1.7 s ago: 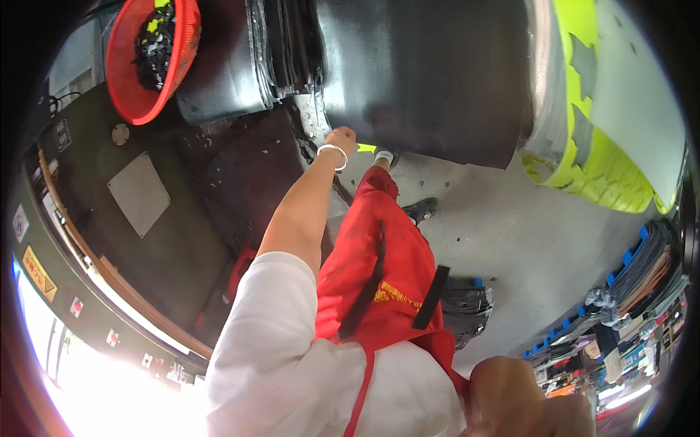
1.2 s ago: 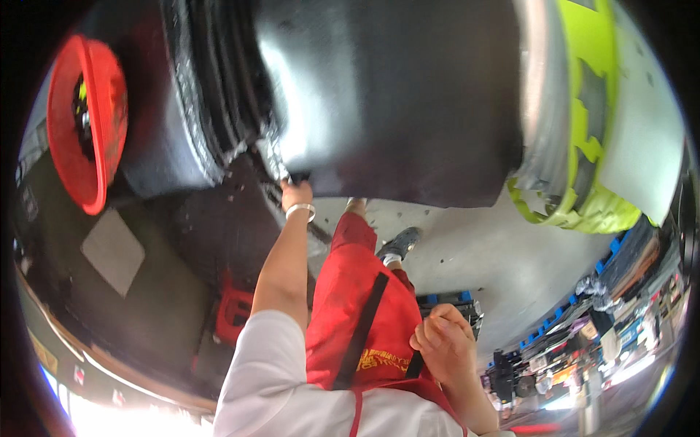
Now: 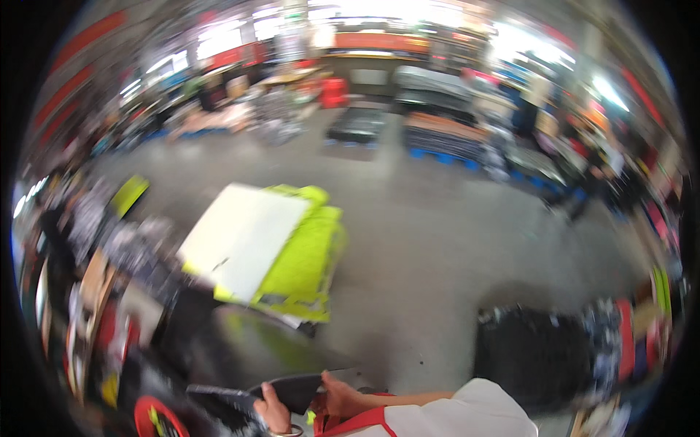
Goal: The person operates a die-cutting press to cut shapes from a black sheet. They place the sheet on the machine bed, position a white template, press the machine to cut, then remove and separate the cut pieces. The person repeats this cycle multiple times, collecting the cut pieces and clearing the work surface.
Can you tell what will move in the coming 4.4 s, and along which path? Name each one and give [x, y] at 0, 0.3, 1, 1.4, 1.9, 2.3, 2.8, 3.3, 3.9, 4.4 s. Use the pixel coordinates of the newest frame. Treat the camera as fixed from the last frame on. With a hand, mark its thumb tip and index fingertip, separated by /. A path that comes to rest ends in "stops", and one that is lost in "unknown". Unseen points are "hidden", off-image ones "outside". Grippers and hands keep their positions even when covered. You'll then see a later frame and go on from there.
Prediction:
large glossy black sheet: [268, 361] [284, 419] hidden hidden hidden hidden hidden hidden hidden hidden
left hand: [253, 382]/[264, 392] outside unknown
right hand: [317, 377]/[304, 392] [301, 401]/[307, 406] unknown

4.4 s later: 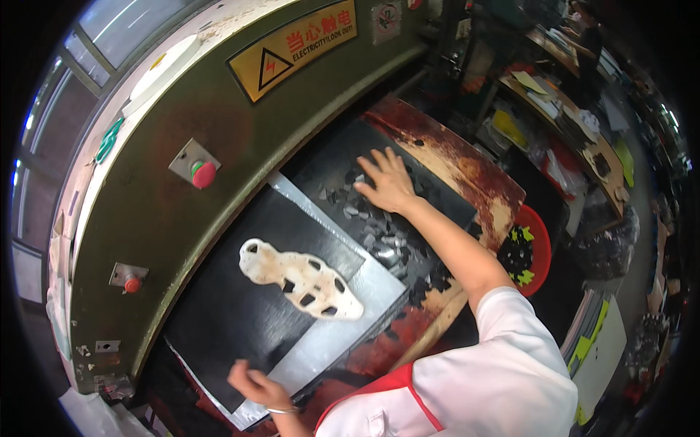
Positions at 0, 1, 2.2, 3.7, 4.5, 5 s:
pile of small black scraps: [383, 229] [430, 258] [462, 251] [435, 283] [422, 286] [443, 294]
left hand: [257, 368]/[249, 359] [430, 198]/[429, 185] [477, 251]/[471, 234] [405, 246]/[379, 234] [379, 261]/[365, 243] [437, 306]/[430, 278]
right hand: [356, 188]/[360, 161] [486, 224]/[477, 224] [477, 248]/[478, 235] [461, 234]/[462, 229] [383, 252]/[373, 244] [455, 261]/[454, 259]

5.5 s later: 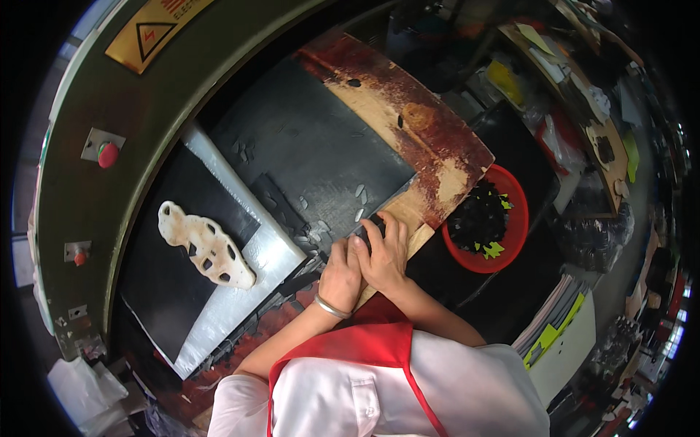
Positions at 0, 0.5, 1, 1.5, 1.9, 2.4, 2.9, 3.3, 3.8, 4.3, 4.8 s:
pile of small black scraps: [370, 232] [399, 225] [480, 217] stops
dark grey mat: [306, 158] [306, 158] [300, 152] [261, 147] [246, 172] [266, 151] [272, 138] [249, 166] [261, 156] [267, 144] [272, 132]
glossy black mat: hidden hidden hidden [334, 159] [334, 159] [348, 162] [302, 162] [272, 172] [279, 170] [284, 163] [295, 163]
left hand: [362, 267]/[353, 235] [408, 251]/[402, 207] [395, 195]/[395, 164] [272, 203]/[269, 209] [252, 230]/[254, 236] [282, 217]/[279, 206] [302, 208]/[295, 214] [269, 224]/[265, 229] [274, 220]/[273, 216] [286, 218]/[283, 208] [305, 213]/[300, 210]
right hand: [356, 239]/[367, 218] [419, 210]/[418, 201] [526, 221]/[529, 217] [396, 203]/[402, 187] [348, 215]/[342, 190] [389, 166]/[400, 156] [342, 182]/[329, 175] [312, 234]/[306, 205] [428, 189]/[428, 164] [356, 170]/[362, 138] [395, 134]/[403, 112]

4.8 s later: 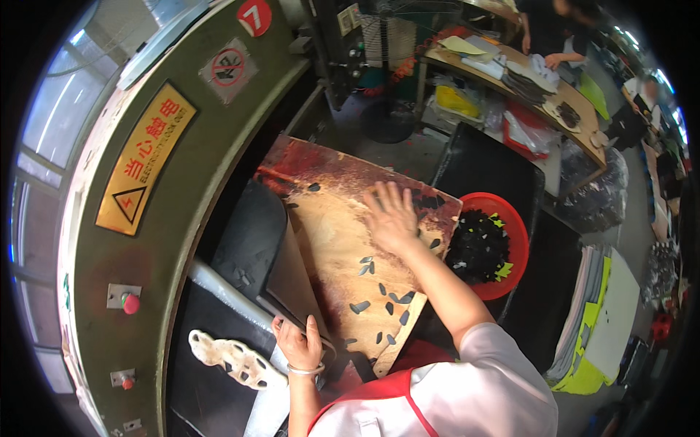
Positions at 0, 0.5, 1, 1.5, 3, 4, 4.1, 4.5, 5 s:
large glossy black sheet: [210, 377] [210, 377] [210, 377] [210, 377] [210, 377] [210, 377] [210, 377] [214, 354] [214, 352]
dark grey mat: [262, 251] [265, 248] [279, 261] [286, 263] stops
glossy black mat: [291, 273] [299, 268] [323, 268] hidden hidden hidden hidden hidden hidden
left hand: [311, 317]/[306, 316] [315, 307]/[312, 306] [333, 308]/[329, 305] [394, 368]/[397, 358] [376, 420]/[380, 407] outside/[302, 417] outside/[301, 422] [240, 429]/[224, 426] [242, 429]/[229, 428]
right hand: [367, 216]/[367, 192] [361, 304]/[353, 271] [494, 232]/[492, 230] [378, 327]/[373, 309] [334, 348]/[325, 332] outside/[287, 432] [278, 422]/[280, 404] [272, 371]/[258, 348] [274, 370]/[259, 353]

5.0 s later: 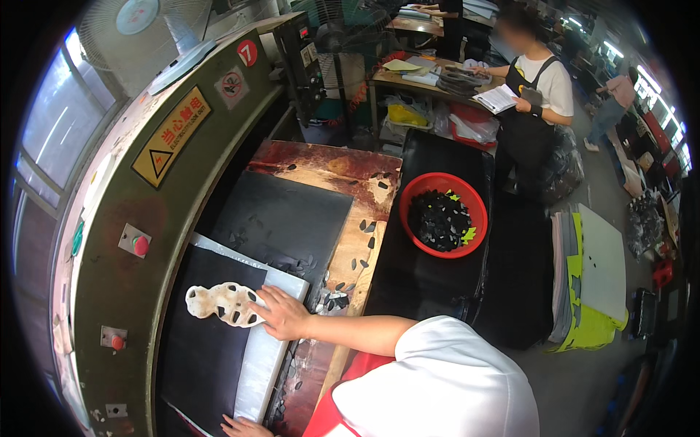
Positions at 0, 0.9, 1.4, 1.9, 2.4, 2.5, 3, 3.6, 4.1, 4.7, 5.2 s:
large glossy black sheet: [208, 339] [212, 340] [211, 343] [212, 336] [217, 325] [208, 321] [208, 321] [208, 321] [208, 321] [220, 340] [216, 333]
white cutting die template: [226, 304] [236, 282] [210, 353] [179, 367] [179, 367] [179, 367] [179, 367] [179, 367] [194, 381] [201, 387] [193, 378]
red wooden sliding press table: [290, 361] [290, 361] [290, 361] [290, 361] [272, 372] [265, 369] [237, 352] [235, 356] [282, 403] stops
left hand: [236, 417]/[223, 416] [241, 415]/[224, 412] [263, 414]/[241, 414] [263, 411]/[240, 411] [228, 405]/[207, 404] [219, 407]/[200, 406] [202, 390]/[202, 390] [223, 401]/[226, 404] [189, 391]/[182, 391] [217, 417]/[221, 416] [220, 408]/[227, 413]
right hand: [265, 324]/[251, 301] [277, 302]/[240, 279] [242, 383]/[211, 346] [231, 379]/[201, 356] [214, 319]/[202, 291] [195, 287]/[191, 259] [158, 242]/[164, 202] [245, 316]/[246, 316] [227, 406]/[188, 380] [222, 409]/[197, 370] [212, 395]/[194, 360]

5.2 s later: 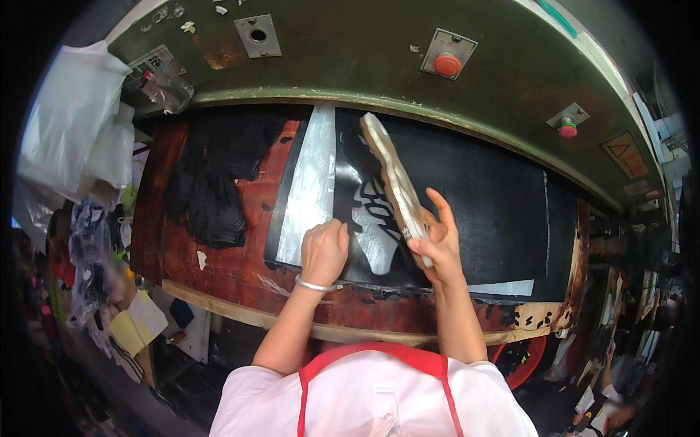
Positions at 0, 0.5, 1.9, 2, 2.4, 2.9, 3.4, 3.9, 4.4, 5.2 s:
large glossy black sheet: [448, 202] [443, 210] [447, 146] [447, 146] [447, 146] [447, 146] [467, 210] [442, 208] [432, 201] [432, 201]
white cutting die template: [397, 188] [491, 216] [447, 134] [447, 134] [447, 134] [428, 156] [445, 182] [514, 215] [474, 199] [473, 200]
red wooden sliding press table: [366, 286] [366, 286] [397, 216] [391, 212] [435, 195] [407, 242] [390, 283] stops
striped pastel towel: hidden hidden hidden hidden hidden hidden hidden [215, 262] [273, 285] [243, 264]
left hand: [348, 224]/[342, 234] [344, 228]/[339, 229] [358, 188]/[357, 182] [356, 186]/[355, 182] [351, 201]/[344, 201] [333, 209]/[330, 205] [337, 240]/[342, 214] [341, 248]/[348, 222] [366, 263]/[373, 246] [240, 259]/[208, 234]
right hand: [407, 244]/[427, 190] [479, 280]/[505, 243] [534, 129]/[572, 140] [529, 130]/[568, 140] [441, 217]/[441, 214] [397, 208]/[425, 157] [418, 228]/[449, 200] [486, 274]/[519, 258] [463, 252]/[491, 223] [459, 250]/[492, 223]

